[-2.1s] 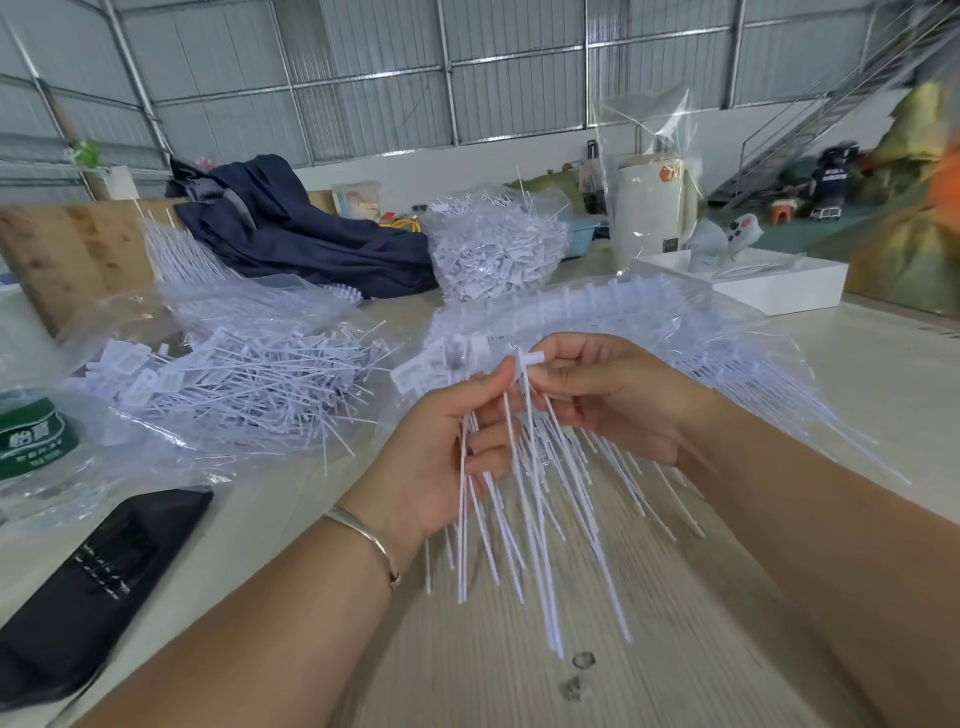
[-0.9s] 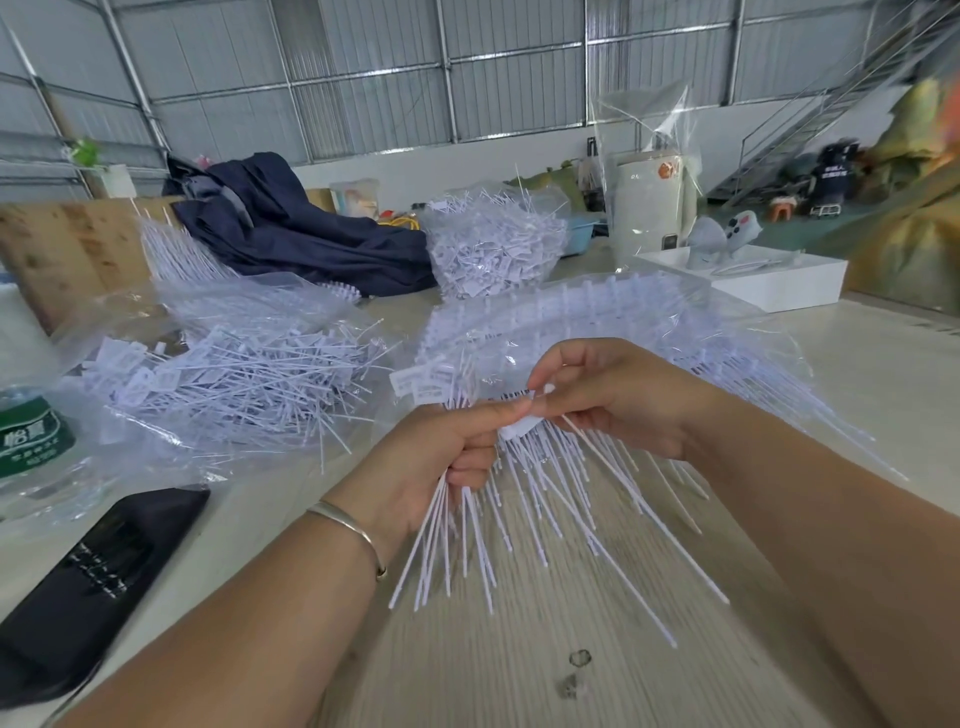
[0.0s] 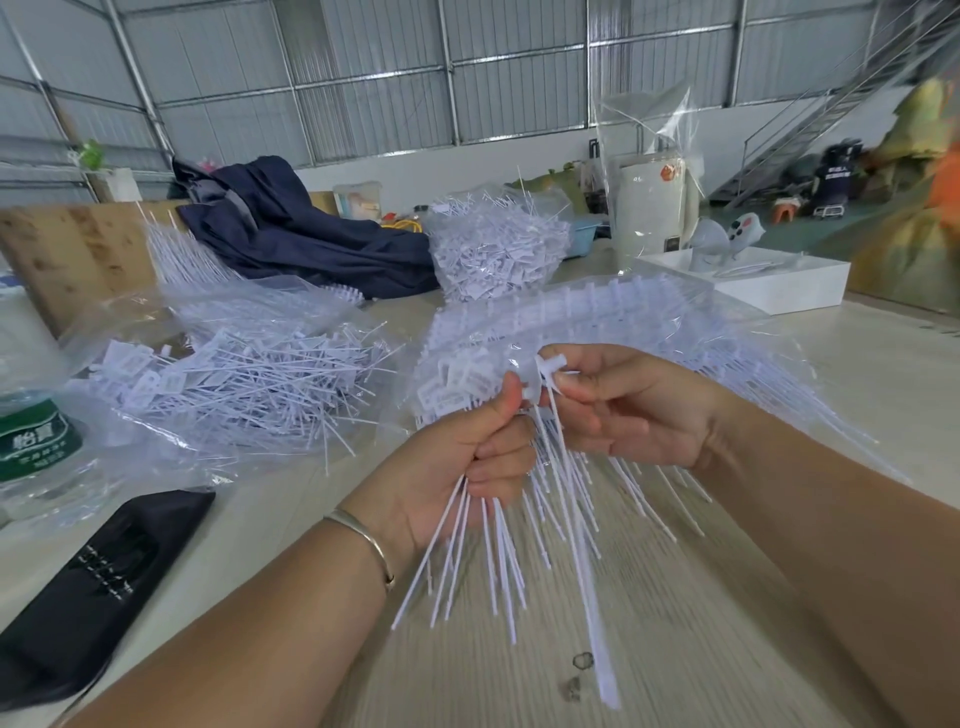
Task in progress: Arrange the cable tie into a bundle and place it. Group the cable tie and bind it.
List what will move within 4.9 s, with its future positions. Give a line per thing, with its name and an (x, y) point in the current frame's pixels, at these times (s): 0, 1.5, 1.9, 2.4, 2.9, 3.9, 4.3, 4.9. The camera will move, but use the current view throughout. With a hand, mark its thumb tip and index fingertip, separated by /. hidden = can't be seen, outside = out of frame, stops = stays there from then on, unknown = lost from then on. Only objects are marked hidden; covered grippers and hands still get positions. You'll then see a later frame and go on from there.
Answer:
bunch of loose white cable ties: (474, 458) (473, 445) (486, 422) (434, 404) (421, 380) hidden hidden hidden
short strip of joined white cable ties: (552, 428) (597, 418) (535, 404) hidden hidden hidden hidden hidden
left hand: (524, 376)/(510, 434) (556, 452)/(513, 441) (507, 367)/(541, 412) (432, 321)/(451, 383) (459, 335)/(467, 373) (372, 373)/(376, 381) (460, 422)/(467, 442) (480, 427)/(456, 397)
right hand: (550, 389)/(538, 389) (570, 380)/(552, 385) (536, 378)/(536, 371) (479, 391)/(480, 410) (466, 417)/(484, 438) (311, 324)/(325, 294) (498, 382)/(500, 396) (599, 391)/(592, 386)

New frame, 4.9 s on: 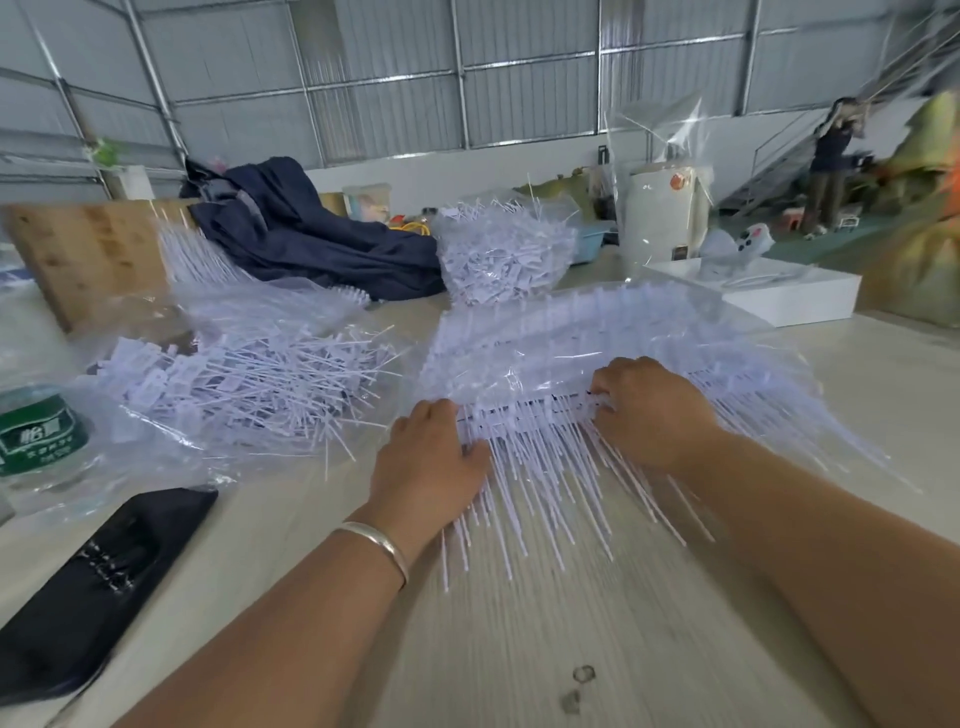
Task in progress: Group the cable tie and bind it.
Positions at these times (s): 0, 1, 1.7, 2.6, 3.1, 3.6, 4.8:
long strip of joined white cable ties: hidden (563, 435) (581, 449) (646, 335) (609, 383) (606, 438) (611, 442)
left hand: (482, 433)/(459, 402) (533, 421)/(539, 391) (520, 400)/(528, 396) (463, 287)/(527, 323) (493, 395)/(503, 412) (486, 395)/(490, 414) (495, 402)/(494, 403)
right hand: (602, 400)/(595, 394) (581, 426)/(567, 414) (608, 444)/(614, 416) (618, 335)/(738, 283) (592, 376)/(598, 355) (534, 410)/(540, 424) (541, 399)/(532, 390)

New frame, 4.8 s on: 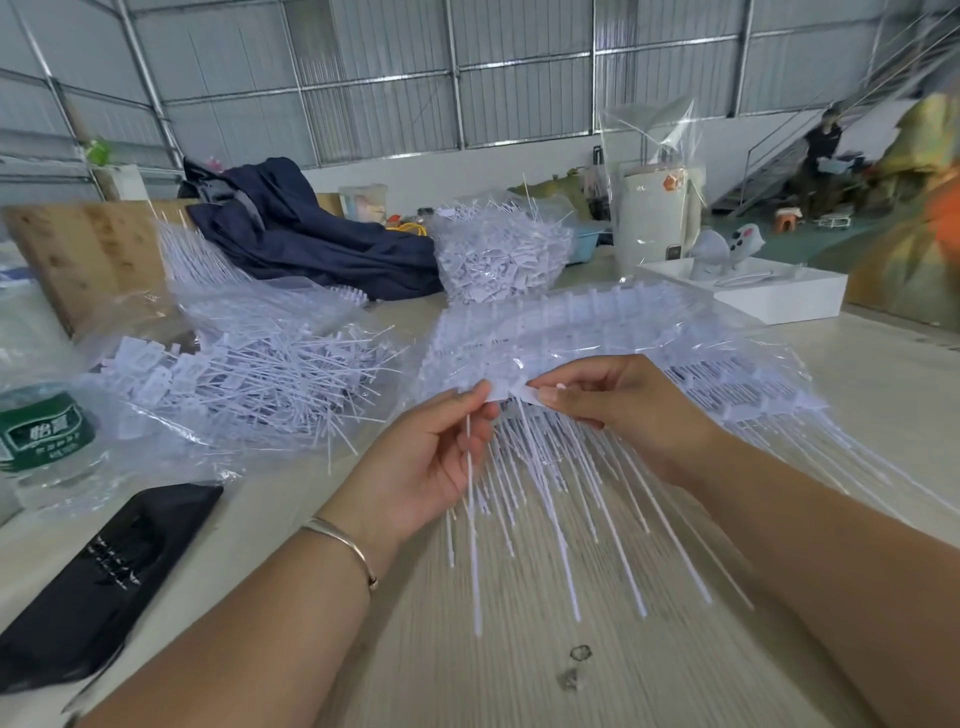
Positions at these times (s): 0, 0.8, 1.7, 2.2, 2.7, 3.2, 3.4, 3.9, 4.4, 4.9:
long strip of joined white cable ties: (607, 435) (630, 459) (618, 455) (606, 448) (595, 452) (618, 427) (616, 427) (602, 451) (592, 422) (585, 431)
bunch of loose white cable ties: hidden hidden (442, 490) (440, 462) (477, 465) (464, 477) (443, 470) (452, 478) (443, 469) (471, 474)
left hand: (495, 397)/(494, 398) (525, 463)/(505, 471) (482, 384)/(507, 444) (503, 408)/(484, 415) (532, 392)/(544, 398) (496, 407)/(478, 420) (496, 421)/(448, 417) (518, 398)/(488, 422) (501, 388)/(465, 409) (518, 362)/(513, 393)
right hand: (539, 394)/(531, 386) (558, 441)/(542, 437) (557, 415)/(549, 415) (533, 399)/(549, 413) (521, 392)/(530, 445) (541, 363)/(569, 394) (540, 367)/(567, 408) (526, 402)/(550, 418) (553, 373)/(566, 384) (527, 373)/(538, 399)

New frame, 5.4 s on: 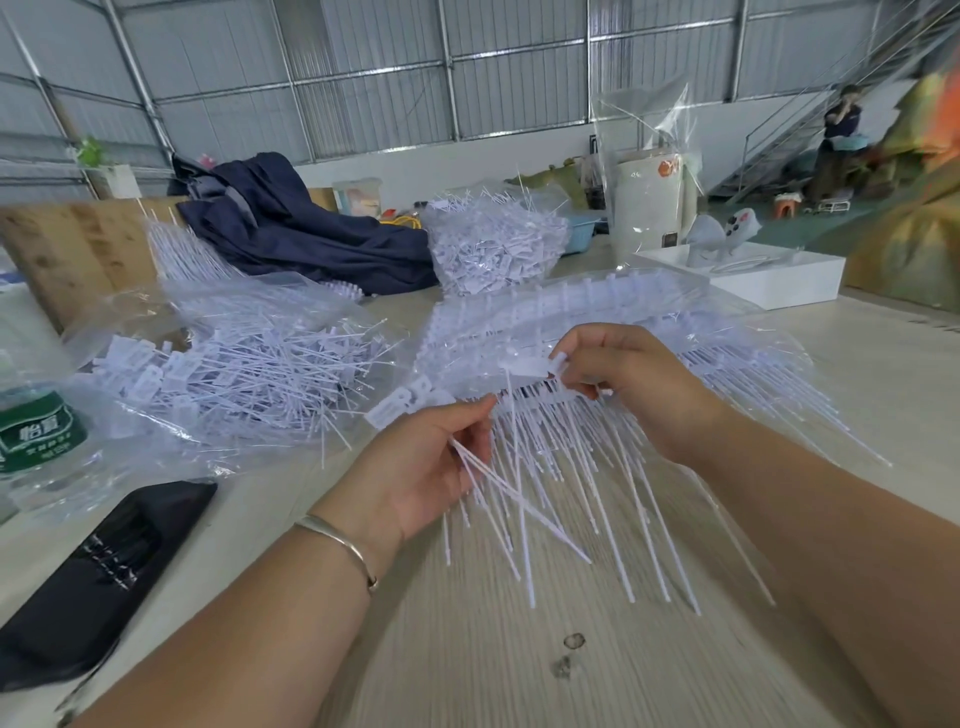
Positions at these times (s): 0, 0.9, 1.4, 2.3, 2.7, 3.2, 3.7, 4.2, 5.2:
long strip of joined white cable ties: (593, 413) (586, 433) (585, 424) (562, 429) (569, 407) (577, 396) (580, 419) (576, 409) (567, 413)
bunch of loose white cable ties: (459, 453) (443, 478) (447, 469) (479, 470) (455, 468) (446, 470) (452, 460) (447, 459) (458, 442)
left hand: (508, 409)/(501, 408) (500, 403)/(479, 411) (496, 391)/(484, 408) (527, 379)/(542, 376) (484, 372)/(463, 399) (477, 404)/(457, 415) (503, 390)/(488, 399) (491, 381)/(468, 395) (475, 385)/(474, 394)
right hand: (561, 370)/(556, 380) (537, 391)/(537, 397) (534, 381)/(568, 397) (503, 360)/(541, 416) (523, 360)/(572, 380) (538, 342)/(587, 374) (523, 374)/(570, 394) (535, 365)/(583, 390) (542, 369)/(550, 380)

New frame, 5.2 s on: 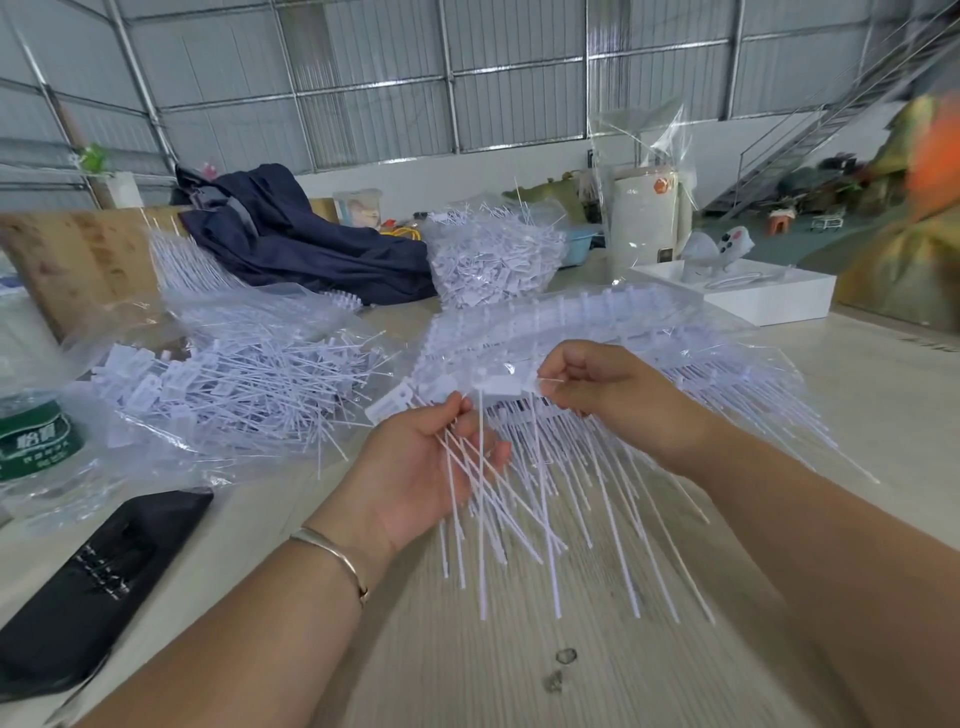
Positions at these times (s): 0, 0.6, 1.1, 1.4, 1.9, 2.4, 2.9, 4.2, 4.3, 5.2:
long strip of joined white cable ties: (562, 428) (564, 443) (562, 441) (574, 437) (569, 438) (560, 438) (571, 440) (557, 449) (552, 445) (587, 435)
bunch of loose white cable ties: (454, 455) (444, 472) (445, 479) (447, 481) (460, 475) (466, 473) (456, 479) (450, 484) (448, 483) (466, 456)
left hand: (472, 399)/(471, 407) (471, 396)/(474, 411) (494, 407)/(476, 412) (499, 412)/(479, 423) (487, 376)/(471, 417) (508, 398)/(492, 416) (516, 422)/(508, 426) (517, 434)/(498, 436) (508, 428)/(484, 429) (508, 389)/(493, 407)
right hand: (538, 384)/(546, 395) (533, 403)/(537, 412) (538, 406)/(544, 404) (551, 394)/(551, 390) (542, 391)/(554, 403) (521, 377)/(563, 402) (529, 383)/(535, 383) (544, 415)/(523, 408) (542, 402)/(535, 400) (518, 385)/(531, 401)

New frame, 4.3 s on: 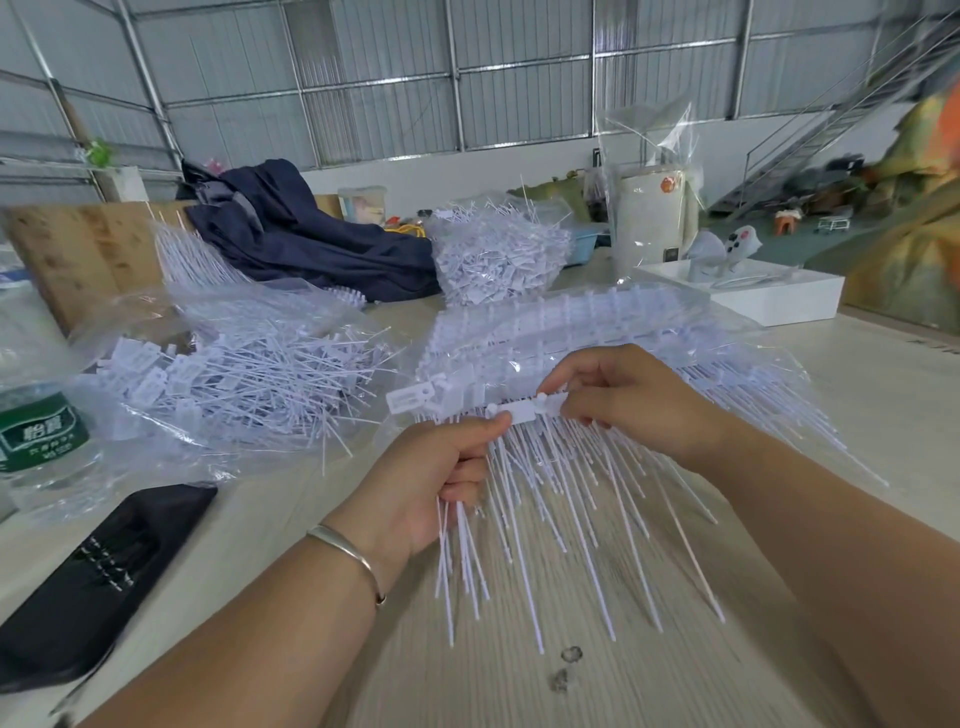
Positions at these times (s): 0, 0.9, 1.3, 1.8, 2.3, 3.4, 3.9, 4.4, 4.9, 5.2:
long strip of joined white cable ties: (558, 443) (595, 434) (620, 416) (563, 440) (558, 443) (542, 443) (586, 429) (556, 437) (544, 431) (539, 425)
bunch of loose white cable ties: (453, 480) (472, 453) (471, 470) (452, 464) (454, 479) (467, 469) (466, 478) (461, 469) stops
left hand: (513, 425)/(489, 426) (516, 386)/(500, 404) (502, 416)/(494, 434) (492, 378)/(474, 411) (514, 408)/(501, 421) (517, 420)/(498, 415) (528, 472)/(500, 447) (476, 400)/(498, 429) (522, 417)/(503, 416) (519, 404)/(489, 412)
right hand: (548, 399)/(541, 398) (526, 382)/(537, 399) (586, 373)/(576, 370) (552, 410)/(545, 400) (565, 398)/(552, 388) (548, 415)/(551, 407) (570, 430)/(571, 424) (551, 415)/(551, 408) (563, 399)/(534, 392) (559, 400)/(554, 391)

